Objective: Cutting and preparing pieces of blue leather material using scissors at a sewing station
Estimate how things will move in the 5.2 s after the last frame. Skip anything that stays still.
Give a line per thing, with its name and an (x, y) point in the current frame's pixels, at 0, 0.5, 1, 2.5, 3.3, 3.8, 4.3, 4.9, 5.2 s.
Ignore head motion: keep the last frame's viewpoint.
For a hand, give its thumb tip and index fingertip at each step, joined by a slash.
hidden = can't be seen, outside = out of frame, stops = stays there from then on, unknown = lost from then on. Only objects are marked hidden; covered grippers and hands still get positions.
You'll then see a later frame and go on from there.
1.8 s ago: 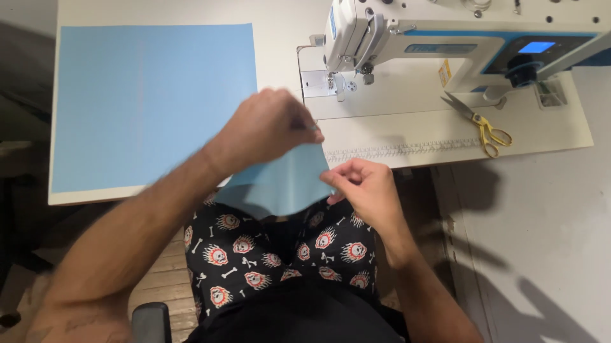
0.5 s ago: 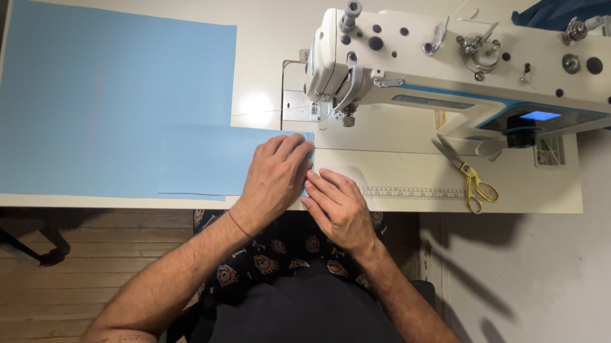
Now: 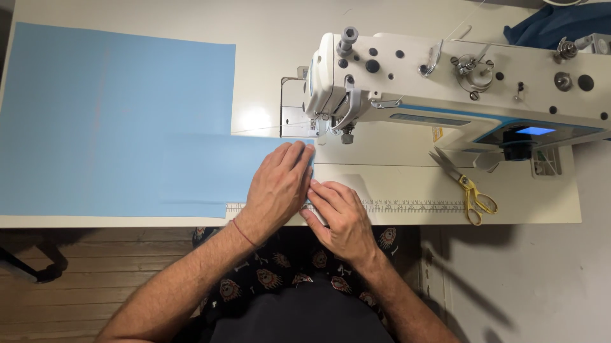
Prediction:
small blue leather strip: (237, 170) (240, 152) (241, 149) stops
left hand: (310, 167)/(314, 147) (311, 154)/(313, 132) (312, 153)/(315, 129) (311, 155)/(309, 137) (311, 152)/(305, 136) (310, 152)/(307, 142) (312, 156)/(318, 140) stops
right hand: (302, 211)/(307, 192) (303, 203)/(311, 174) (304, 204)/(312, 171) (302, 203)/(311, 172) (310, 186)/(313, 171) (309, 183)/(307, 178) (311, 181)/(307, 178) (330, 190)/(328, 181) (412, 165)/(428, 155)

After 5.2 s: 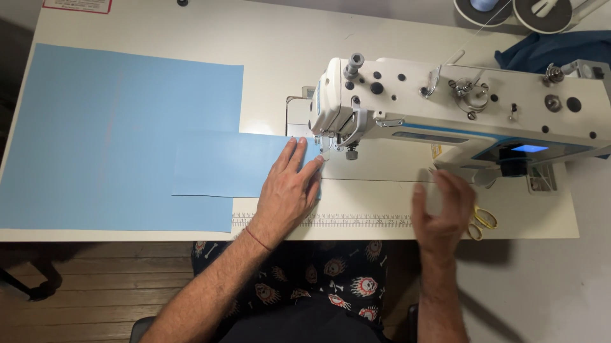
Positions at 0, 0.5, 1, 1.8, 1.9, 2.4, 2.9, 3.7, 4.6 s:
small blue leather strip: (247, 165) (250, 164) (249, 164) (250, 163) (249, 161) (249, 162) (248, 160) (250, 150) (248, 148)
left hand: (317, 175)/(321, 159) (321, 174)/(325, 159) (320, 174)/(323, 159) (321, 170)/(323, 156) (322, 171)/(323, 157) (323, 173)/(321, 159) (323, 170)/(305, 139) (322, 159)/(307, 130) (315, 160)/(313, 132)
right hand: (414, 183)/(430, 173) (361, 143)/(364, 134) (429, 169)/(442, 161) (455, 183)/(457, 180) (457, 181)/(456, 183) (427, 190)/(447, 180) (299, 228)/(317, 194) (305, 214)/(317, 186) (316, 182)/(317, 174)

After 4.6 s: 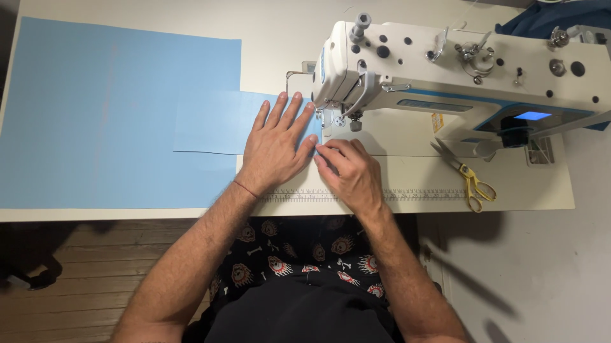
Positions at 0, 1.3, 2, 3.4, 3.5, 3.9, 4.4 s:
small blue leather strip: (247, 123) (246, 122) (249, 118) (247, 89) (248, 87) (248, 80) (250, 80)
left hand: (315, 134)/(312, 106) (319, 136)/(305, 101) (319, 131)/(304, 95) (297, 111)/(300, 84) (297, 109)/(300, 82) (294, 102)/(299, 72) (296, 103)/(294, 68)
right hand: (317, 157)/(317, 149) (318, 165)/(318, 156) (326, 170)/(318, 149) (327, 160)/(325, 131) (381, 160)/(385, 138) (424, 168)/(454, 149) (426, 164)/(461, 145)

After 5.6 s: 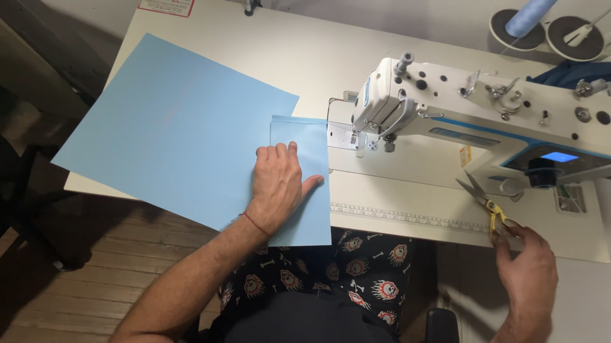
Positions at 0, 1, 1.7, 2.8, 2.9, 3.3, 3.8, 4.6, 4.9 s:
small blue leather strip: (300, 181) (300, 177) (292, 173) (317, 183) (318, 181) (323, 187) (309, 182) stops
gold-handled scissors: (493, 208) (360, 162) (338, 131) (345, 188) (344, 189) (356, 163) (346, 158) (341, 180) (337, 184)
left hand: (323, 181)/(288, 143) (301, 116)/(300, 117) (298, 121)/(297, 120) (319, 165)/(314, 136) (321, 166)/(315, 136) (321, 170)/(318, 147) (303, 158)/(310, 140) (301, 138)/(306, 135) (298, 143)/(304, 139)
right hand: (500, 239)/(511, 230) (366, 180)/(357, 219) (342, 148)/(336, 184) (377, 220)/(360, 259) (377, 220)/(359, 259) (387, 208)/(360, 240) (360, 188)/(336, 222) (369, 214)/(339, 249) (355, 226)/(330, 252)

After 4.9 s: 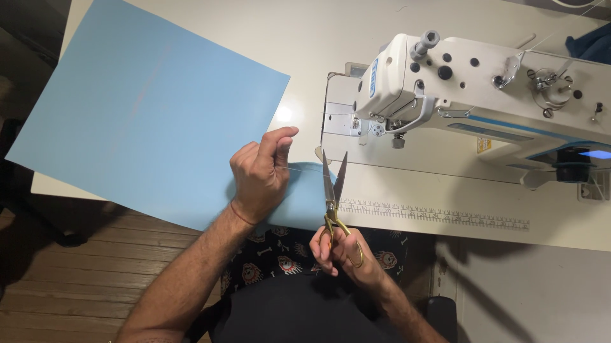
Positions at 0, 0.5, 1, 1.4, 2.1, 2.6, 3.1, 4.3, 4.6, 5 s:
small blue leather strip: (303, 197) (303, 199) (303, 196) (320, 196) (376, 163) (376, 163) (376, 163) (376, 163) (374, 168) (386, 214)
large blue leather sheet: (153, 111) (153, 111) (153, 111) (153, 111) (153, 111) (153, 111) (153, 111) (142, 131) (135, 154) (192, 219)
gold-handled scissors: (331, 206) (332, 202) (340, 198) (345, 177) (362, 216) (342, 194) (345, 189) (493, 200) stops
left hand: (286, 142)/(294, 135) (288, 148)/(297, 140) (282, 133)/(299, 131) (277, 132)/(278, 130) (290, 189)/(289, 185) (300, 213)/(305, 209) (281, 203)/(277, 186) (158, 237)/(197, 206) (68, 214)/(84, 190) (244, 313)/(264, 241)
right hand: (353, 236)/(325, 259) (351, 234)/(326, 253) (350, 234)/(331, 249) (333, 207)/(332, 213) (376, 224)/(393, 252) (360, 205)/(385, 223) (364, 195)/(390, 217) (497, 231)/(510, 221) (363, 228)/(377, 180) (395, 241)/(386, 229)

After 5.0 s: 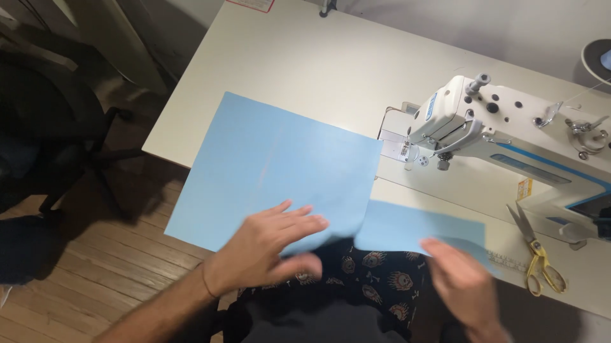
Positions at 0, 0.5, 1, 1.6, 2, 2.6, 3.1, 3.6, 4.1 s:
small blue leather strip: (425, 232) (395, 282) (331, 122) (312, 128) (310, 127) (309, 127) (310, 126) (311, 129) (314, 131)
large blue leather sheet: (277, 176) (291, 130) (296, 121) (294, 124) stops
left hand: (300, 261)/(323, 212) (313, 142)/(314, 116) (259, 144)/(257, 114) (257, 146)/(257, 113) (257, 146)/(256, 113) (259, 150)/(258, 113) stops
right hand: (430, 259)/(424, 244) (435, 292)/(436, 279) (340, 128)/(359, 98) (302, 168)/(301, 121) (298, 168)/(298, 120) (300, 166)/(299, 120) (301, 167)/(300, 121) (302, 171)/(300, 124) (306, 108)/(307, 77)

